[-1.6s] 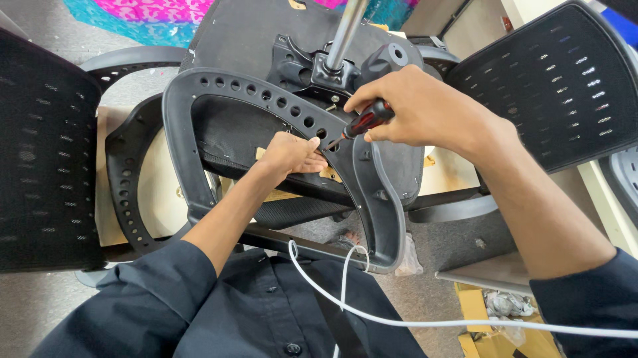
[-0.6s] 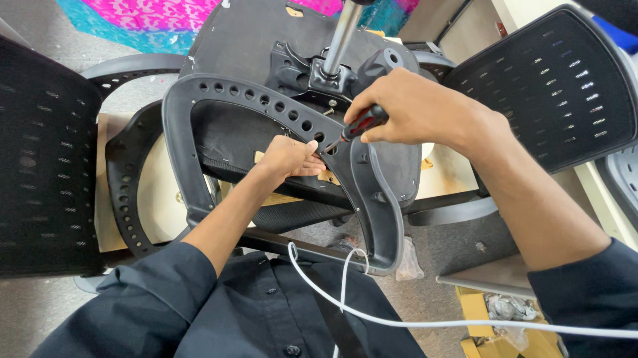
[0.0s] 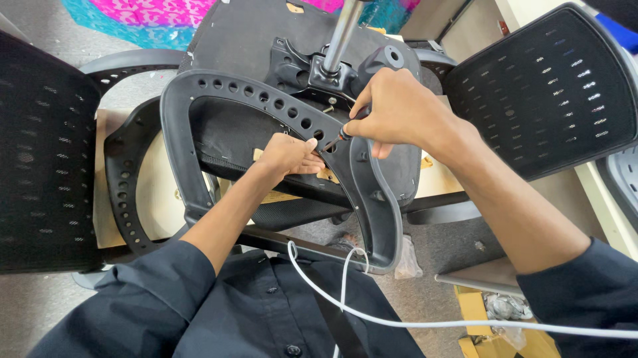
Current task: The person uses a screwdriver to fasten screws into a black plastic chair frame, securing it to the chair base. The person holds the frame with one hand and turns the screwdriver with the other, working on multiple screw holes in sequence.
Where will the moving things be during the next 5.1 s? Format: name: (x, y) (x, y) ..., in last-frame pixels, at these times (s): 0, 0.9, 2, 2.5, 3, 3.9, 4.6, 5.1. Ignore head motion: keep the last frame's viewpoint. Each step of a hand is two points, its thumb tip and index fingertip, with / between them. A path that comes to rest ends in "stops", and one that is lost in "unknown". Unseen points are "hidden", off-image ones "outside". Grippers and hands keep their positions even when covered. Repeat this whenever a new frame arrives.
red and black screwdriver: (351, 126) (345, 128) (347, 124) (343, 134) (321, 149) (332, 146) (354, 142) (355, 144)
black plastic armrest frame with holes: (285, 107) (286, 108) (285, 108) (288, 107) (278, 117) (286, 111) (303, 83) (304, 85)
left hand: (314, 139)/(317, 155) (315, 139)/(317, 155) (314, 139)/(317, 155) (316, 141)/(314, 157) (214, 119)/(215, 125) (186, 160)/(210, 182) (207, 94)/(207, 121) (217, 98)/(192, 78)
right hand: (351, 131)/(360, 126) (347, 133)/(352, 123) (339, 130)/(354, 125) (347, 138)/(350, 127) (323, 151)/(331, 138) (334, 149)/(345, 136) (357, 148)/(367, 135) (358, 153)/(366, 141)

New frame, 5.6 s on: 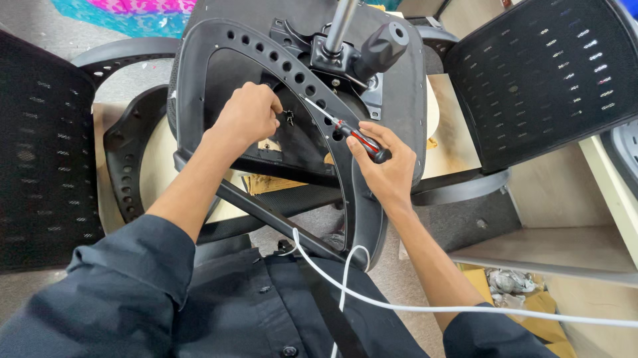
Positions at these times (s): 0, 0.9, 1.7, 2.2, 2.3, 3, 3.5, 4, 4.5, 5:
red and black screwdriver: (349, 131) (349, 133) (344, 130) (331, 137) (329, 135) (324, 137) stops
left hand: (276, 117)/(279, 109) (285, 125)/(278, 120) (244, 108)/(248, 100) (256, 126)/(262, 102) (258, 127)/(264, 101) (259, 127)/(266, 101) (260, 127)/(265, 100) stops
right hand: (350, 140)/(363, 124) (350, 143)/(362, 126) (346, 142)/(356, 127) (341, 145)/(346, 127) (340, 141)/(344, 125) (336, 143)/(339, 127) (335, 140)/(337, 131) (339, 131)/(336, 132) (340, 128)/(335, 128) (333, 142)/(334, 132)

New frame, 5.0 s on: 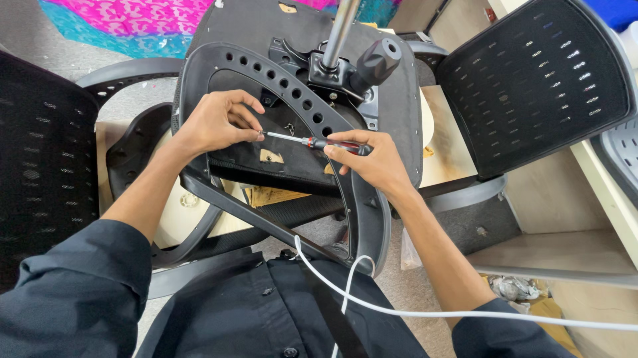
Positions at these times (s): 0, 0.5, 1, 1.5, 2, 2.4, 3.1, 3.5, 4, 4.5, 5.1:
red and black screwdriver: (319, 143) (322, 141) (339, 126) (344, 129) (341, 122) (335, 115) (335, 105) (331, 105) (331, 102) (327, 98) (325, 95)
small metal screw: (262, 133) (266, 128) (286, 93) (295, 93) (292, 91) (291, 94) (288, 95) stops
left hand: (258, 137)/(258, 114) (258, 139)/(260, 111) (259, 103)/(262, 110) (269, 87)/(280, 96) stops
right hand: (328, 151)/(329, 142) (333, 149)/(332, 138) (344, 139)/(349, 127) (347, 140)/(354, 127) (342, 134)/(350, 119) (336, 125)/(342, 104) (337, 115)/(339, 95) (335, 116)/(336, 97) (335, 113)/(334, 95) (337, 110)/(326, 93) (341, 107)/(328, 96)

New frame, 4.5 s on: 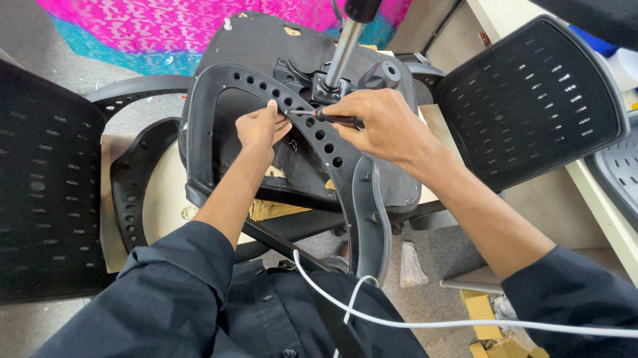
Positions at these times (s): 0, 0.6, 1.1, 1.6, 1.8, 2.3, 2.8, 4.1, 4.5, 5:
red and black screwdriver: (328, 115) (326, 112) (326, 112) (327, 99) (324, 95) (306, 87) (294, 75) (320, 70) (334, 79) (344, 91)
left hand: (272, 101)/(280, 110) (272, 101)/(281, 110) (273, 102)/(281, 110) (273, 102)/(281, 110) (276, 105)/(281, 109) (279, 112)/(282, 106) (288, 117)/(281, 108) (284, 116)/(283, 107) (273, 117)/(267, 112) (289, 127)/(289, 116)
right hand: (338, 127)/(328, 110) (342, 123)/(330, 113) (342, 124)/(330, 111) (340, 108)/(335, 91) (335, 98)/(331, 81) (317, 81)/(327, 81) (289, 65)/(298, 63) (310, 74)/(318, 62) (330, 77)/(338, 70) (346, 83)/(353, 77)

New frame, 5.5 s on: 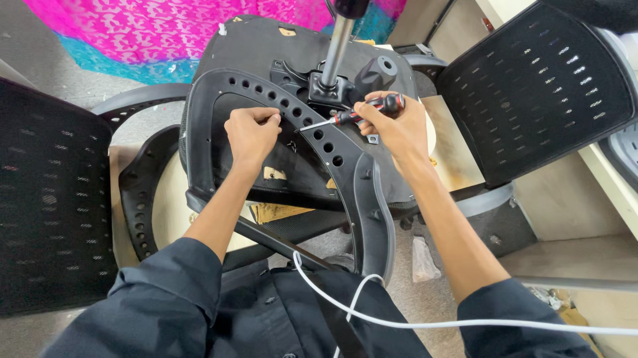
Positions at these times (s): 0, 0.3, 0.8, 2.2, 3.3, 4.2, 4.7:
red and black screwdriver: (352, 114) (348, 135) (351, 140) (347, 104) (313, 115) (306, 120) (306, 119)
right hand: (361, 107)/(366, 99) (359, 126)/(363, 121) (364, 132)/(369, 127) (352, 98)/(358, 91) (294, 120)/(303, 103) (289, 127)/(296, 109) (288, 125)/(296, 109)

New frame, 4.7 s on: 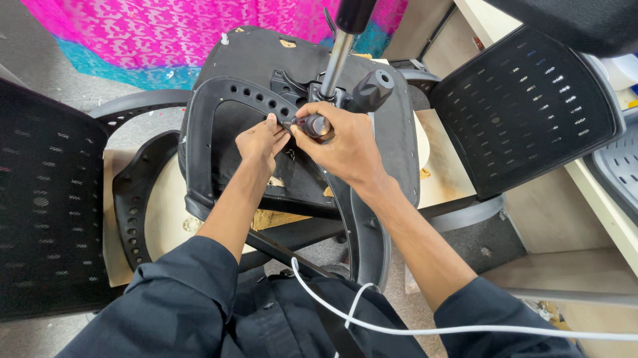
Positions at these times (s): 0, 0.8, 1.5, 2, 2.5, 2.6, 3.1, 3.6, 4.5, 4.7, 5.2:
red and black screwdriver: (311, 124) (310, 131) (281, 154) (272, 146) (276, 139) (278, 139) (283, 140) (283, 142) (290, 140) (301, 136) (303, 126)
black plastic armrest frame with holes: (290, 115) (294, 110) (275, 111) (275, 111) (275, 111) (275, 111) (275, 111) (275, 111) (275, 111) (275, 111) (283, 120)
left hand: (271, 116)/(278, 121) (279, 129)/(273, 121) (281, 153)/(277, 136) (270, 155)/(271, 128) (275, 148)/(272, 124) (273, 149)/(272, 125) (273, 155)/(277, 115) (275, 151)/(275, 127) (279, 152)/(285, 122) (280, 153)/(289, 118) (263, 116)/(273, 125)
right hand: (293, 130)/(301, 114) (290, 122)/(315, 121) (274, 152)/(286, 138) (273, 162)/(270, 127) (264, 144)/(287, 139) (262, 146)/(290, 136) (270, 149)/(283, 123) (271, 156)/(288, 128) (279, 153)/(291, 124) (284, 148)/(293, 120) (289, 138)/(301, 117)

